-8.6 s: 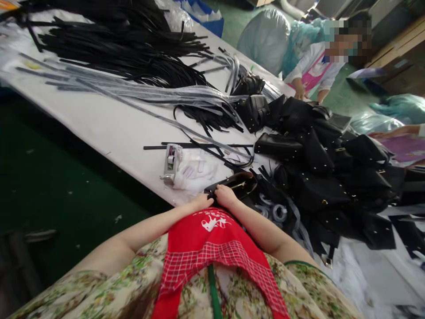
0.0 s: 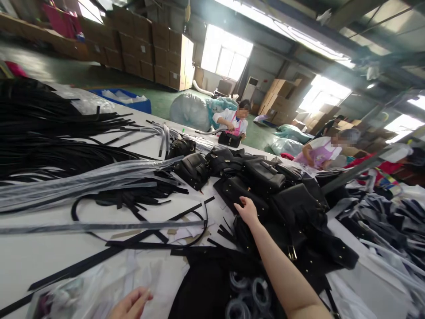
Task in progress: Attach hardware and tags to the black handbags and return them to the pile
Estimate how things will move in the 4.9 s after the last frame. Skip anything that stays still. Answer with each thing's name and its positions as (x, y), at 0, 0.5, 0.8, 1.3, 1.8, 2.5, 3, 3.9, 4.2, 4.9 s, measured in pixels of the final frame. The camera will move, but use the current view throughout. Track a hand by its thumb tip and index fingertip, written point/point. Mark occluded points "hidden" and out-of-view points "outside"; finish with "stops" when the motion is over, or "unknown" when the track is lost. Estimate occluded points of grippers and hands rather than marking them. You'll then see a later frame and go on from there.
black handbag with gold hardware: (194, 170) (194, 170) (193, 169) (212, 199) (219, 292) outside outside (226, 294) (235, 290) outside
right hand: (235, 204)/(237, 198) (193, 190)/(195, 182) (193, 177)/(194, 178) (221, 199)/(219, 210) (264, 275)/(269, 305) outside outside (247, 318)/(236, 300) outside/(246, 296) outside

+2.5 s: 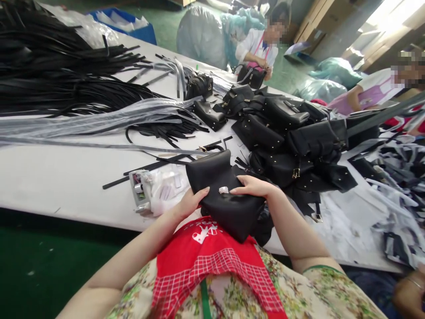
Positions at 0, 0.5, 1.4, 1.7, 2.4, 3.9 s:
black handbag with gold hardware: (224, 195) (228, 199) (239, 188) (247, 185) (249, 201) (242, 191)
left hand: (210, 187)/(211, 185) (219, 197)/(219, 186) (212, 204)/(211, 208) (211, 202)/(216, 204) (187, 180)/(190, 169) (186, 177)/(192, 175)
right hand: (233, 186)/(231, 184) (230, 194)/(227, 193) (255, 189)/(248, 185) (264, 186)/(256, 181) (269, 204)/(261, 190) (261, 195)/(254, 181)

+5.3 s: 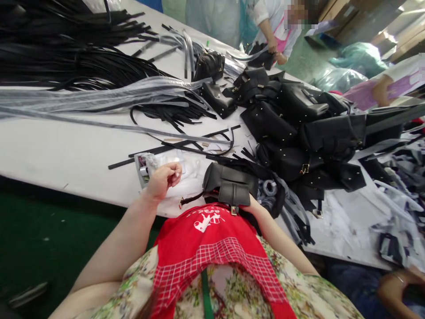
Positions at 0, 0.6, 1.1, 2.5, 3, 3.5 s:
black handbag with gold hardware: (229, 186) (234, 172) (229, 169) (228, 164) (222, 162) (235, 157)
left hand: (177, 176)/(176, 177) (186, 168)/(178, 182) (183, 189)/(185, 188) (194, 175)/(195, 179) (189, 174)/(190, 183) (181, 184)/(185, 180)
right hand: (231, 198)/(230, 195) (256, 166)/(248, 168) (239, 187)/(240, 176) (224, 177)/(223, 170) (234, 172)/(238, 173) (254, 148)/(250, 149)

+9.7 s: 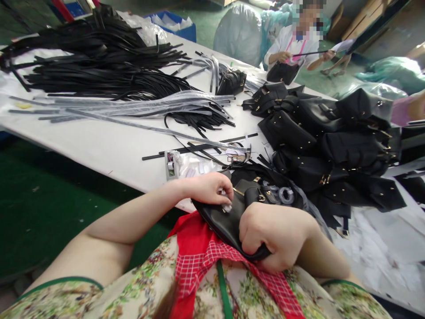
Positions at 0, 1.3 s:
black handbag with gold hardware: (232, 217) (239, 207)
left hand: (230, 206)/(230, 205) (191, 173)/(193, 173)
right hand: (261, 263)/(269, 254) (268, 236)/(277, 223)

